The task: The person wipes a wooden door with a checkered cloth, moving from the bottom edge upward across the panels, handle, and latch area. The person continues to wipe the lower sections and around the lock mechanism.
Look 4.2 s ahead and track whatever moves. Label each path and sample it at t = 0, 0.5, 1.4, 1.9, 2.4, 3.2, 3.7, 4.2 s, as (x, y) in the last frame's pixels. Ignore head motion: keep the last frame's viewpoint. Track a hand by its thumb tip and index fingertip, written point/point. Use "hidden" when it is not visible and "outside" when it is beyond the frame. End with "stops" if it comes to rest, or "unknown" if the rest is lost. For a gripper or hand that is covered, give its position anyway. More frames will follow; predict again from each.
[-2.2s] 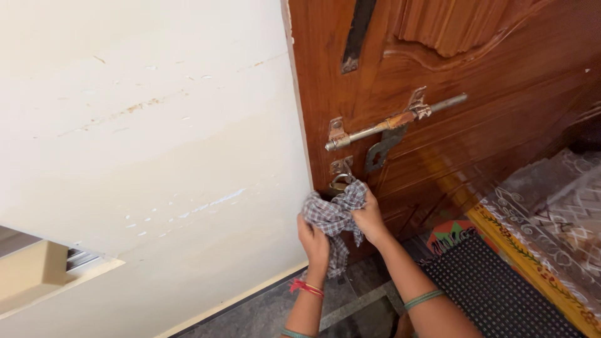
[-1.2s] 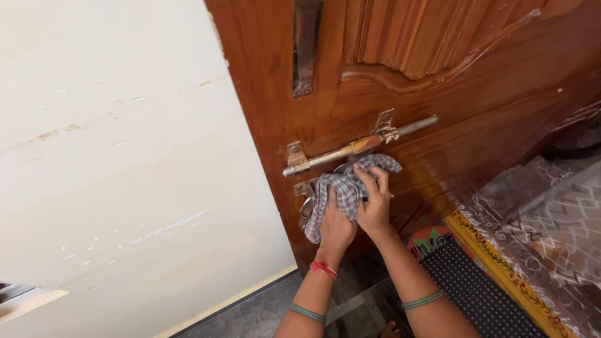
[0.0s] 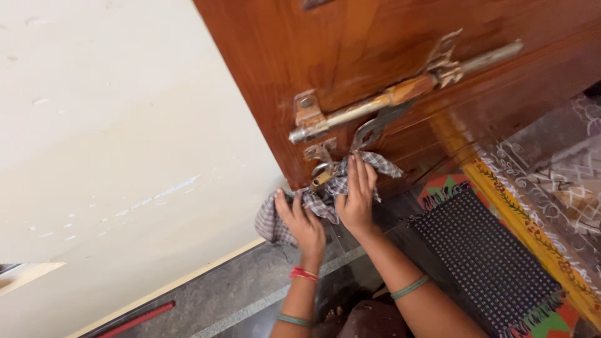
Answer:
checkered cloth: (321, 201) (320, 201) (344, 202) (387, 185) (433, 164) (393, 178) (376, 185) (381, 180)
left hand: (305, 209)/(298, 194) (313, 206)/(283, 195) (360, 198)/(350, 196) (388, 193)/(383, 181) (435, 176)/(430, 162) (387, 193)/(383, 178) (364, 184)/(354, 183) (360, 173)/(355, 170)
right hand: (347, 188)/(351, 157) (342, 199)/(343, 175) (372, 203)/(359, 194) (411, 181)/(399, 172) (458, 162)/(448, 150) (416, 180)/(405, 166) (405, 176)/(398, 167) (402, 171)/(397, 166)

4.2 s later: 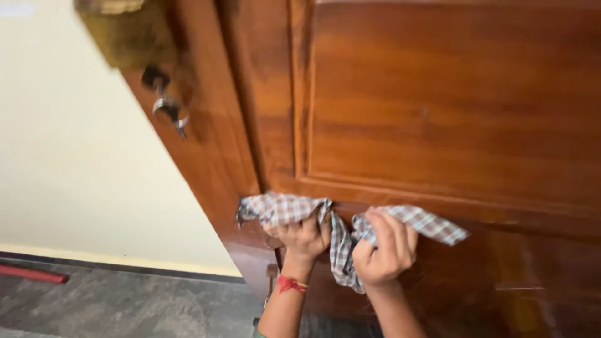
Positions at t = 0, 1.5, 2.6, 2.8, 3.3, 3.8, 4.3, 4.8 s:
checkered cloth: (342, 235) (273, 176) (358, 228) (346, 232) (336, 163) (320, 147) (323, 141) (355, 152)
left hand: (324, 214)/(315, 202) (249, 204)/(226, 184) (301, 184)/(272, 168) (303, 185)/(284, 181) (323, 219)/(296, 193) (311, 195)/(289, 174) (310, 198)/(284, 177) (295, 177)/(299, 164)
right hand: (378, 228)/(372, 211) (268, 138)/(237, 81) (431, 220)/(438, 200) (394, 220)/(386, 198) (348, 109)/(368, 55) (304, 108)/(295, 31) (335, 84)/(298, 11) (436, 83)/(440, 21)

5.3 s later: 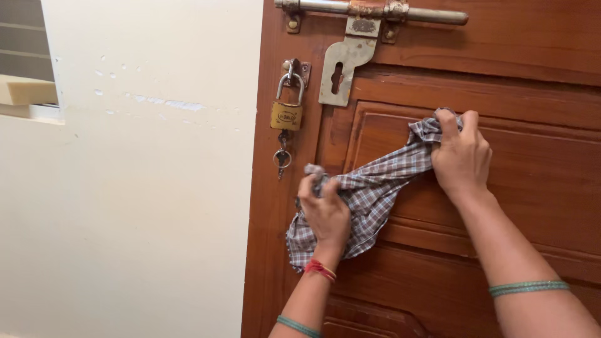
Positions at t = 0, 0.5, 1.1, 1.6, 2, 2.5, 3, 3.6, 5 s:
checkered cloth: (371, 188) (357, 186) (380, 186) (381, 192) (356, 188) (399, 168) (388, 189) (381, 228) (367, 245)
left hand: (331, 189)/(333, 180) (368, 218)/(357, 195) (353, 212)/(366, 189) (367, 221)/(364, 190) (366, 218)/(354, 200) (372, 215)/(363, 185) (372, 219)/(361, 187) (372, 238)/(367, 202) (370, 241)/(368, 214)
right hand: (450, 136)/(441, 115) (367, 147)/(385, 113) (408, 151)/(424, 109) (413, 151)/(418, 121) (368, 144)/(360, 108) (455, 139)/(468, 86) (421, 163)/(428, 116) (422, 238)/(440, 199) (385, 252)/(393, 230)

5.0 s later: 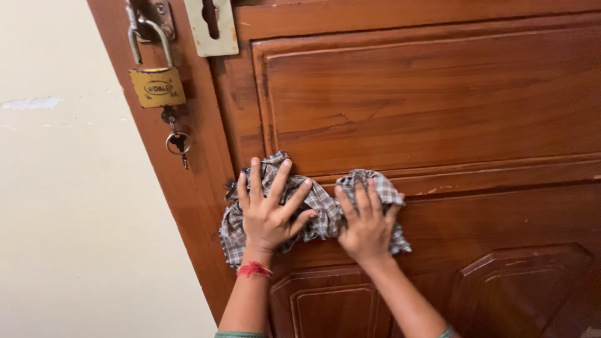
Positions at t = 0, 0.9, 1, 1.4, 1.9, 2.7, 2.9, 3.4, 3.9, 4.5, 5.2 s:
checkered cloth: (317, 210) (323, 222) (334, 223) (350, 234) (297, 239) (214, 230) (221, 238) (259, 297) (313, 279) (323, 265) (334, 265)
left hand: (318, 208)/(309, 179) (296, 205)/(303, 184) (308, 211)/(309, 192) (325, 228)/(328, 210) (264, 237)/(260, 215) (232, 239)/(208, 222) (232, 246)/(206, 226) (253, 291)/(215, 281) (287, 275)/(269, 252) (311, 262)/(297, 241) (314, 263)/(302, 243)
right hand: (341, 209)/(343, 186) (363, 221)/(356, 206) (384, 217)/(382, 205) (386, 215)/(387, 197) (345, 231)/(334, 208) (198, 202)/(155, 187) (209, 208)/(178, 183) (279, 277)/(249, 267) (342, 265)/(328, 245) (346, 248)/(328, 228) (358, 233)/(347, 212)

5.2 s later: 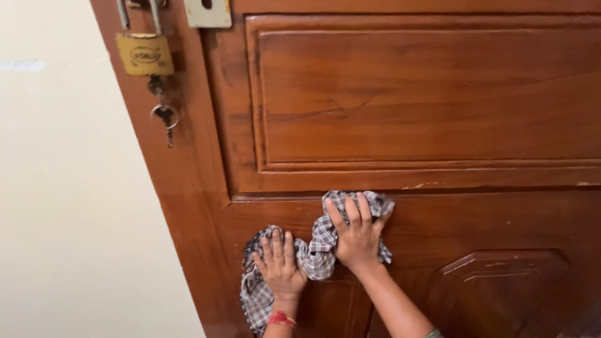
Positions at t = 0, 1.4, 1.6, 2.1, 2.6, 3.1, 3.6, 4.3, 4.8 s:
checkered cloth: (316, 255) (420, 201) (389, 193) (444, 190) (432, 165) (507, 132) (500, 126) (598, 108) (532, 159)
left hand: (296, 252)/(286, 232) (390, 198)/(372, 171) (393, 203)/(370, 172) (412, 200)/(394, 168) (417, 193)/(404, 164) (466, 162)/(460, 134) (469, 158)/(473, 128) (543, 149)/(568, 114) (496, 165)/(474, 123)
right hand: (342, 225)/(332, 203) (464, 136)/(526, 116) (393, 156)/(432, 113) (497, 123)/(543, 85) (407, 114)/(422, 60) (577, 36)/outside (497, 36)/outside outside outside

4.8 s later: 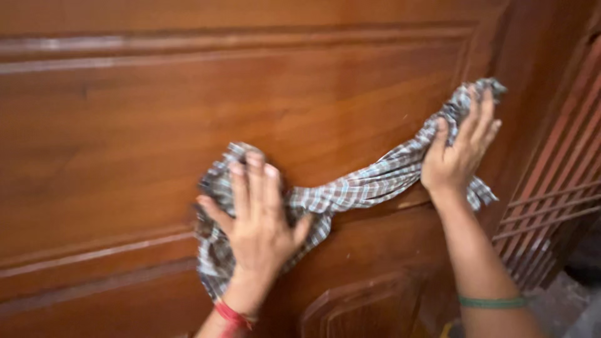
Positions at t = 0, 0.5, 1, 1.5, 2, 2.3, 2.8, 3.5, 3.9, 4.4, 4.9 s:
checkered cloth: (349, 192) (335, 221) (260, 262) (104, 307) outside outside outside outside outside outside outside
left hand: (312, 204)/(266, 164) (303, 213)/(260, 174) (203, 255)/(167, 224) (29, 296)/outside (42, 320)/(5, 296) outside/(12, 313) outside/(74, 334) outside outside outside outside/(292, 335)
right hand: (442, 118)/(474, 87) (438, 210)/(471, 204) (356, 234)/(385, 221) (199, 286)/(212, 263) (83, 313)/(63, 293) (138, 301)/(166, 268) (216, 329)/(225, 310) outside outside (330, 321)/(343, 306) (325, 321)/(340, 303)

